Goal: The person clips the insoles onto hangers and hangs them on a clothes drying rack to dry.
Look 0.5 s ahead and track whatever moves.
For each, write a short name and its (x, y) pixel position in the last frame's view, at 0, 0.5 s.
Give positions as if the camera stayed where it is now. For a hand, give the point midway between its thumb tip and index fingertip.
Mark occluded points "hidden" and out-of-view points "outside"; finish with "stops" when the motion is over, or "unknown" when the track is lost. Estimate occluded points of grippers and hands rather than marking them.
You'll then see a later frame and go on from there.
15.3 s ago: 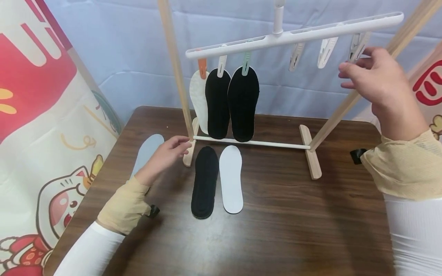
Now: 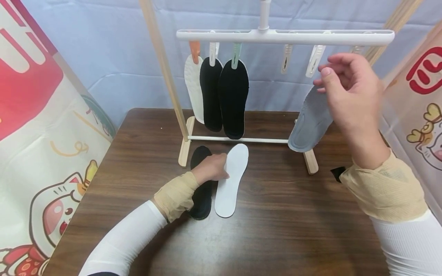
right hand: (330, 65) (323, 60)

